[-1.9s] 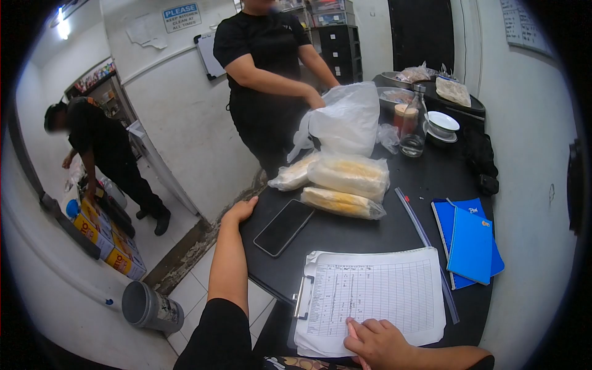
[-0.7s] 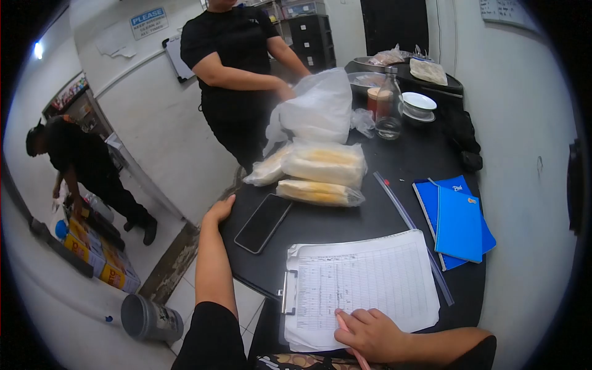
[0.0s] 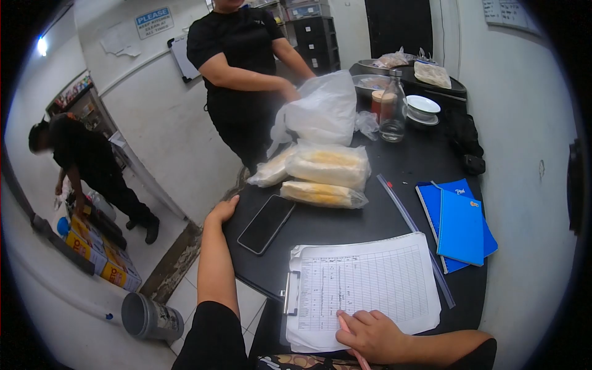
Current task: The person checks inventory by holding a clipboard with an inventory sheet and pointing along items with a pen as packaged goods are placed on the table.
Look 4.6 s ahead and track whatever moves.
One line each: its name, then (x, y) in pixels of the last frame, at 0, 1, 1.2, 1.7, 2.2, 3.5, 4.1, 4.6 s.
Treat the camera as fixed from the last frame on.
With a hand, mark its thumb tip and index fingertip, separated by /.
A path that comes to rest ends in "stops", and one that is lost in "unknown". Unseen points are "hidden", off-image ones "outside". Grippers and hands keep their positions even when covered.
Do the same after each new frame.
pink pen: (354, 343) (354, 343) (354, 343) (354, 342) (354, 343) (418, 358) outside outside
right hand: (346, 347)/(346, 336) (346, 348)/(347, 336) (346, 348)/(347, 336) (346, 348)/(346, 336) (347, 347)/(347, 336) outside/(378, 361) outside outside

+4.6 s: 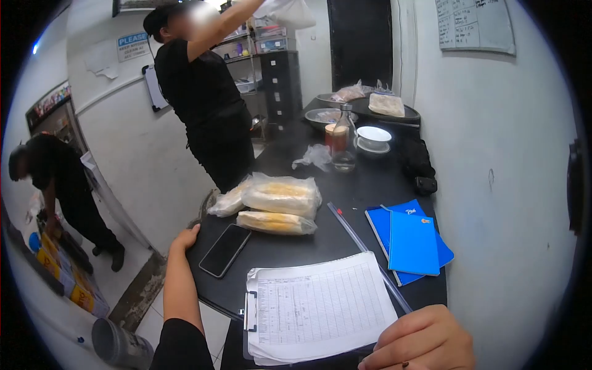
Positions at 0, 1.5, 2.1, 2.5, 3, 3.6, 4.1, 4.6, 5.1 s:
pink pen: (406, 366) (423, 349) (392, 361) (385, 361) (383, 359) (388, 358) (354, 351) outside outside
left hand: (199, 223)/(192, 234) (198, 223)/(192, 234) (198, 224)/(190, 235) (199, 223)/(191, 235) (199, 223)/(191, 235) (199, 223)/(192, 234) (200, 225)/(195, 233) (180, 225)/(178, 238) (178, 224)/(176, 234)
right hand: outside (385, 361)/(392, 353) outside/(372, 362) outside/(362, 367) outside/(369, 364) outside/(375, 363) outside outside outside

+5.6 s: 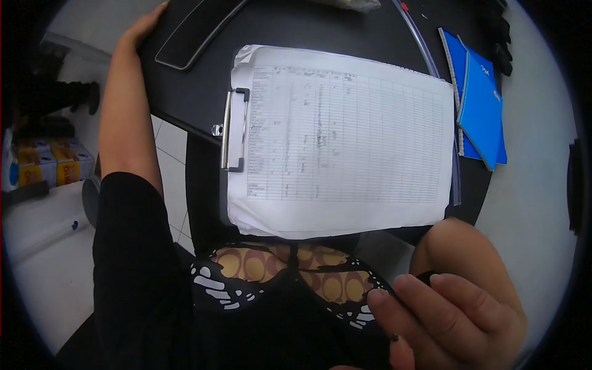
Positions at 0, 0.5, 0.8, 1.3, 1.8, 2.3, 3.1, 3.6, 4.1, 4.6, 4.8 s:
clipboard with inventory sheets: (339, 140) (339, 140) (339, 140) (339, 140) (322, 140) (327, 141) (345, 128) (343, 122) (346, 120) stops
pink pen: (401, 356) (398, 351) (397, 352) (384, 353) (370, 331) (305, 198) (295, 188) (292, 185) stops
left hand: (161, 7)/(158, 20) (169, 3)/(163, 21) (166, 3)/(161, 21) (155, 5)/(147, 13) (234, 156)/(249, 159) (268, 151)/(279, 131) (276, 134)/(279, 118) stops
right hand: (401, 326)/(409, 300) (398, 312)/(399, 286) (388, 319)/(387, 295) (385, 324)/(382, 298) (326, 351)/(309, 293) (296, 185)/(292, 157) (293, 170)/(287, 160) (290, 169)/(284, 159) stops

